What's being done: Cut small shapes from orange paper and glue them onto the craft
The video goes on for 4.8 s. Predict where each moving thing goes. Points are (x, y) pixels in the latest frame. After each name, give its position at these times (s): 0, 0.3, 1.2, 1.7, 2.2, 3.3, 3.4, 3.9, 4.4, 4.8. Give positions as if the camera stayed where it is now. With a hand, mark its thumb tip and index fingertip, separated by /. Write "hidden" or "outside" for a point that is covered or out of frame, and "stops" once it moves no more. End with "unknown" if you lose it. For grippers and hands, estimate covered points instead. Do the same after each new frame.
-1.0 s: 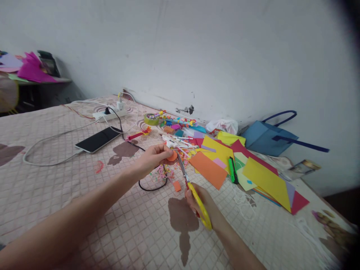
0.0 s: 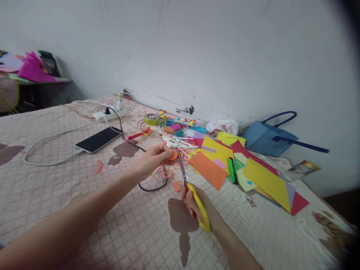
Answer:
yellow and red handled scissors: (191, 191) (190, 190) (190, 191) (190, 190) (190, 190) (206, 179) (206, 178) (193, 189) stops
small orange paper cutout: (174, 155) (174, 156) (175, 157) (175, 156) (175, 156) (186, 183) (186, 179) (176, 155) stops
left hand: (175, 152)/(172, 156) (175, 152)/(172, 157) (178, 156)/(173, 158) (177, 156)/(173, 159) (177, 156)/(172, 159) (190, 182)/(184, 185) (188, 177)/(183, 180) (178, 156)/(174, 158) stops
right hand: (185, 190)/(185, 199) (184, 190)/(186, 200) (182, 189)/(188, 199) (182, 189)/(188, 199) (180, 189)/(187, 198) (191, 181)/(196, 183) (193, 179)/(196, 184) (183, 190)/(191, 197) (182, 191)/(190, 197) (182, 192)/(190, 197)

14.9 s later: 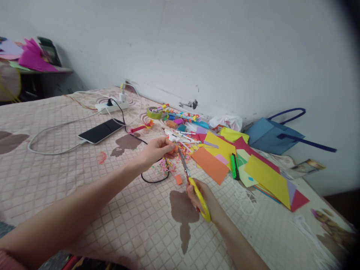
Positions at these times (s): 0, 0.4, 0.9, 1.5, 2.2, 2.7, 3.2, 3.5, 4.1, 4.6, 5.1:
yellow and red handled scissors: (193, 185) (193, 186) (194, 182) (199, 177) (205, 175) (208, 174) (205, 174) (203, 174) (204, 175) (205, 174) (207, 173)
small orange paper cutout: (175, 149) (175, 149) (175, 148) (156, 148) (155, 152) stops
small folded orange paper square: (179, 179) (179, 179) (179, 179) (179, 179) (180, 180) (181, 191) (184, 184) (187, 177) (186, 182) (190, 182) (189, 184)
left hand: (177, 147)/(174, 149) (177, 147)/(174, 149) (177, 147)/(173, 149) (157, 147)/(156, 149) (181, 180)/(183, 179) (181, 174)/(182, 173) (185, 186)/(181, 186) (192, 178)/(184, 180) (190, 177)/(183, 181) (190, 182)/(189, 183) (193, 184)/(185, 183)
right hand: (185, 185)/(190, 194) (186, 184)/(190, 194) (190, 182)/(190, 192) (199, 172)/(194, 183) (213, 166)/(195, 181) (202, 170)/(197, 178) (195, 173)/(194, 182) (193, 175)/(192, 182) (190, 180)/(193, 179) (192, 177)/(193, 181) (193, 177)/(196, 178)

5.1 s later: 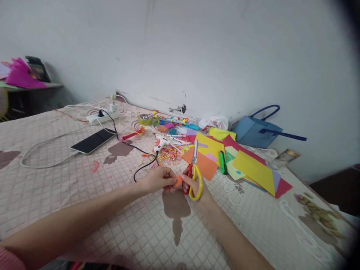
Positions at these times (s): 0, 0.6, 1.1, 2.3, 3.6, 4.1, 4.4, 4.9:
yellow and red handled scissors: (193, 170) (189, 172) (193, 170) (181, 181) stops
small folded orange paper square: (178, 181) (175, 183) (177, 179) (166, 151) stops
left hand: (181, 180)/(175, 181) (181, 178)/(175, 182) (180, 175)/(174, 179) (167, 151)/(164, 154) (167, 152)/(164, 155) (167, 151)/(164, 155) (166, 150)/(163, 153) (165, 148)/(163, 152)
right hand: (181, 174)/(185, 175) (177, 178)/(181, 178) (181, 175)/(185, 175) (174, 184)/(180, 190) stops

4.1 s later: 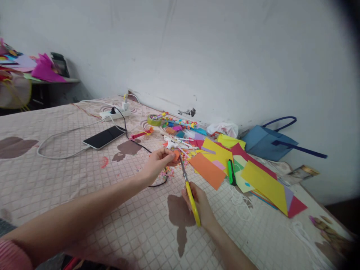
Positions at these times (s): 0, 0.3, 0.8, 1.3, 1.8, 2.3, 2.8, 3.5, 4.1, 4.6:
right hand: (180, 190)/(185, 195) (180, 191)/(185, 195) (179, 191)/(184, 196) (179, 191)/(184, 196) (181, 189)/(185, 200) (181, 189)/(185, 200) (188, 184)/(182, 196) (183, 188)/(186, 199) stops

